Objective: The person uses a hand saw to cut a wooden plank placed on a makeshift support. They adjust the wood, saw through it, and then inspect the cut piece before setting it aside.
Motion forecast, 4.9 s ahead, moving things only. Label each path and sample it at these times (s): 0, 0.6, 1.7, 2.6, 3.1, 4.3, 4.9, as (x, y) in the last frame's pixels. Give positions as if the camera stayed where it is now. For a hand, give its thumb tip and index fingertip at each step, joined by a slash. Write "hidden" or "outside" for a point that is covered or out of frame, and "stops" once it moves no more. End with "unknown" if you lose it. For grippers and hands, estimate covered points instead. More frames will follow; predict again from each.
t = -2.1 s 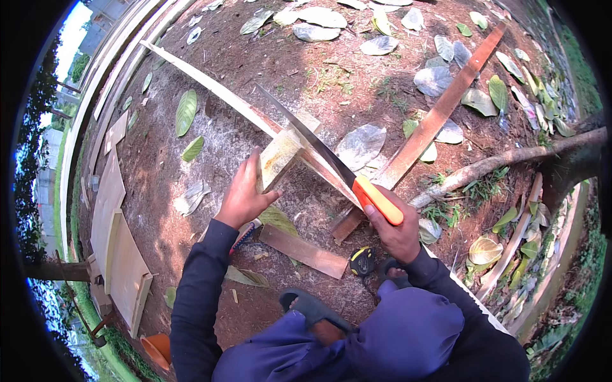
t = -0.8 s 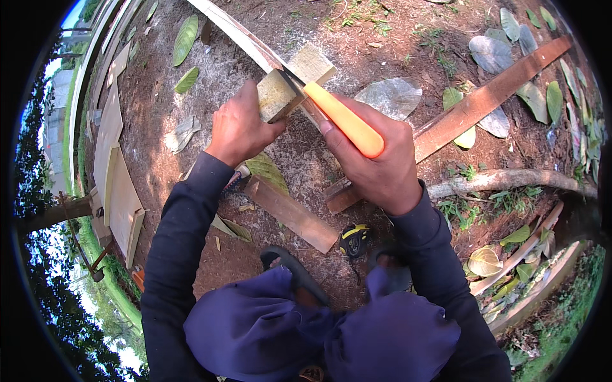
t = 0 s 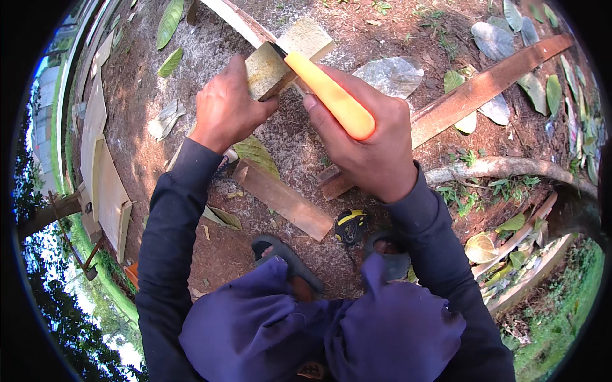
hand saw with orange handle: (298, 65) (368, 159) (268, 50) (314, 98) (345, 139) (310, 37) (239, 51)
short rough wooden beam: (266, 72) (267, 76) (263, 76) (266, 76) (267, 78) (269, 73) (93, 224)
left hand: (273, 98)/(243, 75) (270, 99)/(241, 82) (274, 99)/(245, 77) (272, 102)/(242, 85) (272, 101)/(241, 83) (283, 97)/(244, 54) (57, 198)/(49, 180)
right hand: (313, 110)/(314, 73) (387, 207)/(393, 172) (307, 120)/(308, 85) (351, 172)/(354, 125) (382, 218)/(393, 181) (342, 128)/(358, 75) (252, 148)/(234, 94)

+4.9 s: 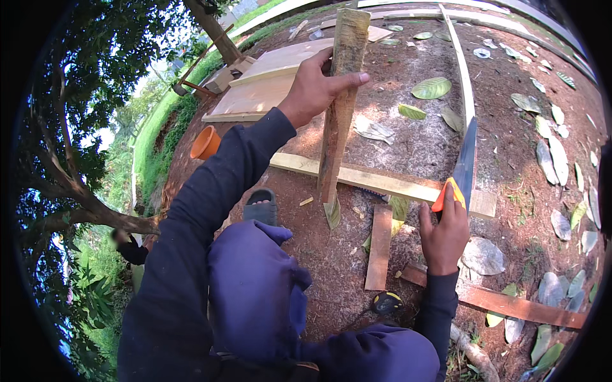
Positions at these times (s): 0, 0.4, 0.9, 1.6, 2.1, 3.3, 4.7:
hand saw with orange handle: (463, 170) (439, 180) (439, 180) (439, 180) hidden hidden hidden
short rough wooden beam: (339, 110) (322, 107) (270, 94) (291, 100) (285, 93) (289, 96) (296, 97)
left hand: (366, 79)/(354, 58) (312, 54)/(320, 61) (241, 71)/(246, 79) (295, 86)/(291, 86) (289, 106)/(282, 101) (272, 129)/(266, 127) (265, 132)/(273, 126)
right hand: (424, 209)/(448, 183) (359, 181)/(378, 151) (456, 140)/(459, 119) (504, 153)/(533, 156) (366, 66)/(371, 60) (287, 101)/(287, 96) (298, 98)/(297, 93)

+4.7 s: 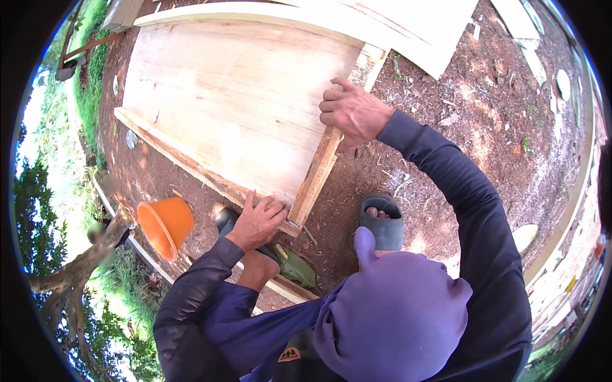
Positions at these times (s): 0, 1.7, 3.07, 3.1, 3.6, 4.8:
short rough wooden beam: (333, 138) (261, 100) (186, 95) (186, 94) (189, 79) (136, 76)
left hand: (276, 227)/(286, 210) (272, 102)/(262, 60) (189, 76)/(178, 64) (189, 78)/(178, 66) (198, 93)/(184, 92) (136, 88)/(131, 91)
right hand: (340, 150)/(335, 123) (387, 201)/(395, 184) (402, 203)/(413, 193) (401, 201)/(412, 191) (417, 229)/(417, 224) (209, 96)/(211, 65)

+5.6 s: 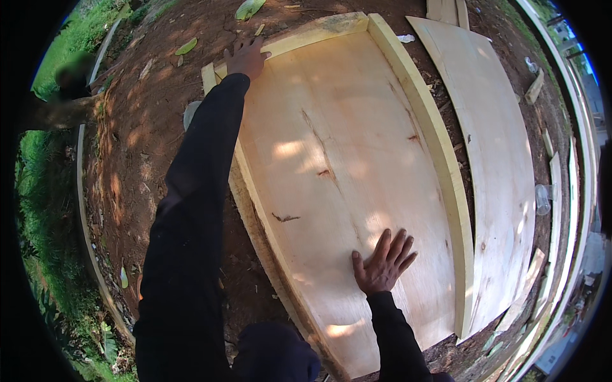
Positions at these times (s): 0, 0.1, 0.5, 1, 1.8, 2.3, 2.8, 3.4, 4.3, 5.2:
short rough wooden beam: (292, 40) (294, 40) (307, 60) (298, 46) (296, 33) (301, 41) (349, 135) (369, 193) (365, 181) (357, 171)
left hand: (268, 52)/(259, 40) (270, 54)/(260, 38) (285, 77)/(274, 67) (272, 59)/(263, 48) (255, 50)/(247, 35) (263, 59)/(252, 47) (316, 154)/(304, 138) (337, 216)/(323, 199) (318, 206)/(320, 185) (329, 193)/(319, 170)
right hand: (357, 252)/(390, 231) (357, 253)/(390, 232) (359, 248)/(393, 227) (356, 251)/(389, 230) (347, 256)/(376, 234) (350, 254)/(382, 230) (364, 251)/(397, 230) (370, 351)/(385, 346) (342, 351)/(358, 343) (339, 347)/(355, 339)

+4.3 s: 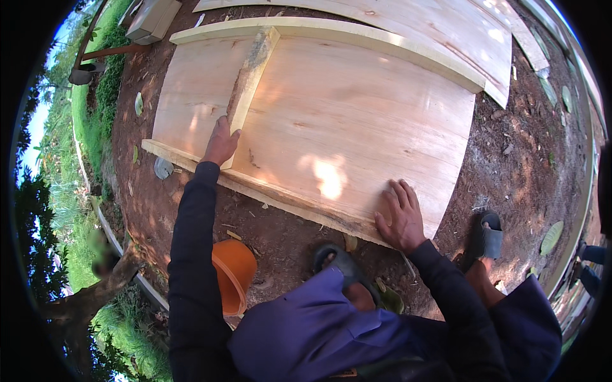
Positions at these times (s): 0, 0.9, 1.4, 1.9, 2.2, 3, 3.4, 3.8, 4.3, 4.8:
hand saw with orange handle: hidden hidden hidden (505, 352) (505, 352) (505, 352) (505, 352) (507, 348) (488, 379) (486, 378)
short rough wooden beam: (246, 91) (244, 93) (258, 66) (272, 46) hidden hidden hidden (493, 176) (493, 328) (495, 327)
left hand: (240, 131)/(228, 121) (243, 119)/(228, 117) (245, 119)/(229, 113) (246, 124)/(223, 115) (246, 124)/(224, 115) (245, 113)/(226, 101) (252, 102)/(218, 73) (423, 259)/(399, 223) (472, 342)/(483, 337) (465, 352)/(475, 346)
right hand: (381, 215)/(387, 194) (377, 215)/(385, 193) (571, 237)/(574, 234) (411, 339)/(408, 341) (412, 322)/(408, 323) (461, 376)/(459, 378) (475, 370)/(479, 372) (484, 350)/(482, 354) (478, 374)/(471, 377) (475, 369)/(478, 371)

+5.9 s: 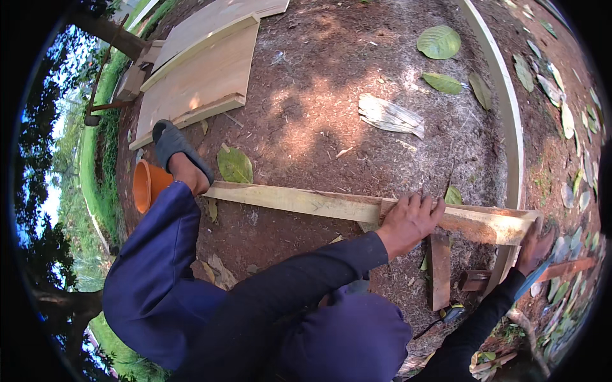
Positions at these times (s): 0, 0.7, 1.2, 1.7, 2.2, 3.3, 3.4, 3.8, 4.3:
short rough wooden beam: (459, 222) (452, 220) (468, 227) (461, 224) (458, 224) (454, 215) (454, 217) (435, 208) (413, 203)
long pale wooden beam: (335, 206) (335, 206) (335, 206) (335, 206) (335, 206) (335, 206) (335, 206) (340, 192) (323, 189)
short flat reddish board: (440, 270) (440, 270) (440, 270) (441, 269) (413, 231) (348, 189) (352, 187) (351, 193) (351, 193)
left hand: (421, 223)/(439, 197) (414, 223)/(421, 203) (414, 230)/(428, 204) (391, 223)/(403, 207) (387, 220)/(397, 209) (381, 217)/(383, 198) (381, 218)/(383, 198) (354, 213)/(356, 187) (330, 207)/(334, 182)
right hand: (539, 220)/(554, 226) (539, 219)/(544, 211) (545, 222)/(547, 225) (430, 298)/(453, 290) (400, 261)/(427, 256) (339, 239)/(364, 223) (357, 240)/(381, 227) (426, 242)/(439, 239) (472, 231)/(480, 233)

